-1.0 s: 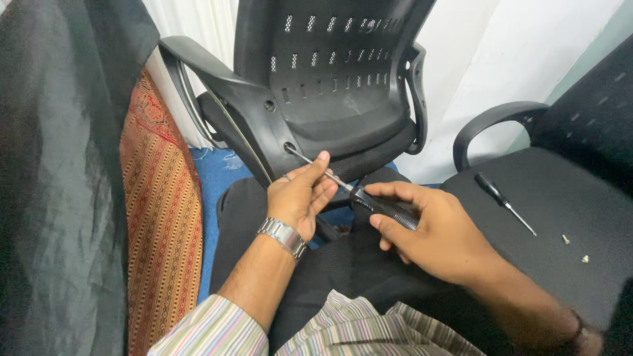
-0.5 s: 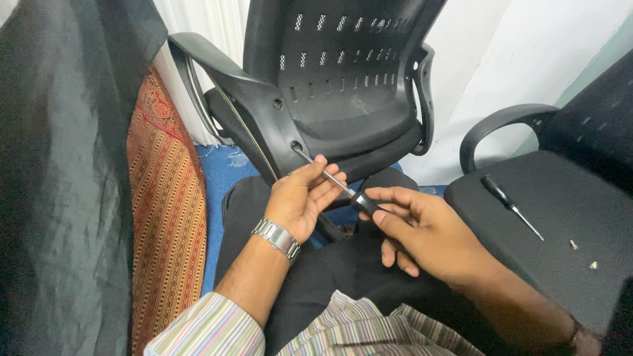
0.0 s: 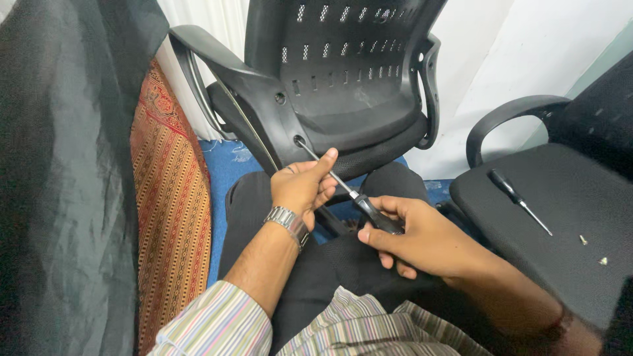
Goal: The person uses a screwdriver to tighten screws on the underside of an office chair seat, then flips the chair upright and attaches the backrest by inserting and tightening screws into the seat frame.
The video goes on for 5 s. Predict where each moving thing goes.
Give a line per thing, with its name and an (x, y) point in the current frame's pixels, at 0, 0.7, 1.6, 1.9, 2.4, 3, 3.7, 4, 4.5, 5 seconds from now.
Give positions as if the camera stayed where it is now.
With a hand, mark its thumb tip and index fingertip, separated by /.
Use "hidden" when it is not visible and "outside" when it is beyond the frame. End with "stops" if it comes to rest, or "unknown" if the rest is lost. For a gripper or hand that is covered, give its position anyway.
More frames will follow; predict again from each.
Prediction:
long screwdriver with black handle: (356, 197) (467, 109) (481, 131) (438, 117) (357, 191) (346, 193) (351, 189) (342, 214) (366, 195) (361, 192)
black office chair with perforated backrest: (342, 74) (336, 80) (346, 79) (356, 82) (350, 83) (350, 83) (348, 82) (345, 83) stops
left hand: (329, 150)/(321, 167) (279, 122)/(277, 133) (250, 118)/(260, 135) (245, 106)/(267, 115) (251, 118)/(258, 118) (251, 118)/(259, 120) (254, 119)/(260, 119) (254, 121)/(259, 118) (258, 125)/(264, 123) (261, 124)/(266, 125)
right hand: (364, 231)/(359, 220) (448, 111)/(448, 119) (455, 120)/(465, 118) (435, 154)/(437, 114) (378, 212)/(378, 184) (389, 234)/(372, 196) (379, 218)/(372, 186) (366, 250)/(350, 207) (408, 221)/(404, 184) (404, 236)/(387, 208)

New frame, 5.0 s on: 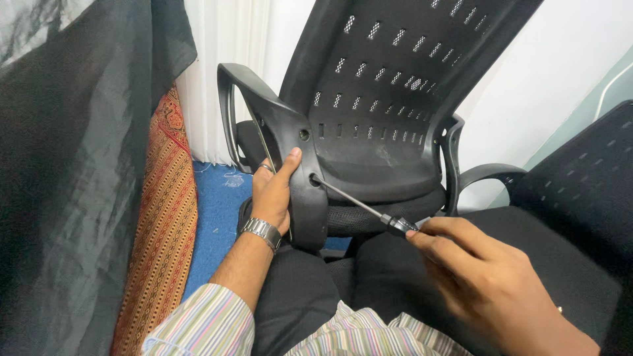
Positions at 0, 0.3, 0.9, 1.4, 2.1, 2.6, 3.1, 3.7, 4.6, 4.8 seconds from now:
long screwdriver with black handle: (389, 221) (391, 215) (388, 220) (390, 225) (387, 223) (387, 227) (390, 221) (382, 235) (464, 194) (470, 203)
left hand: (296, 151)/(297, 152) (297, 151)/(298, 151) (295, 151)/(295, 152) (296, 152)/(296, 153) (294, 152)/(294, 153) (294, 153)/(294, 151) (294, 154)/(295, 154) (295, 154)/(295, 154) (273, 146)/(276, 155) (256, 147)/(269, 153)
right hand: (424, 263)/(413, 236) (429, 260)/(416, 235) (424, 256)/(420, 220) (421, 253)/(418, 229) (421, 265)/(411, 232) (417, 267)/(416, 230) (419, 263)/(418, 227) (426, 246)/(389, 258) (458, 171)/(447, 190) (461, 176)/(453, 197)

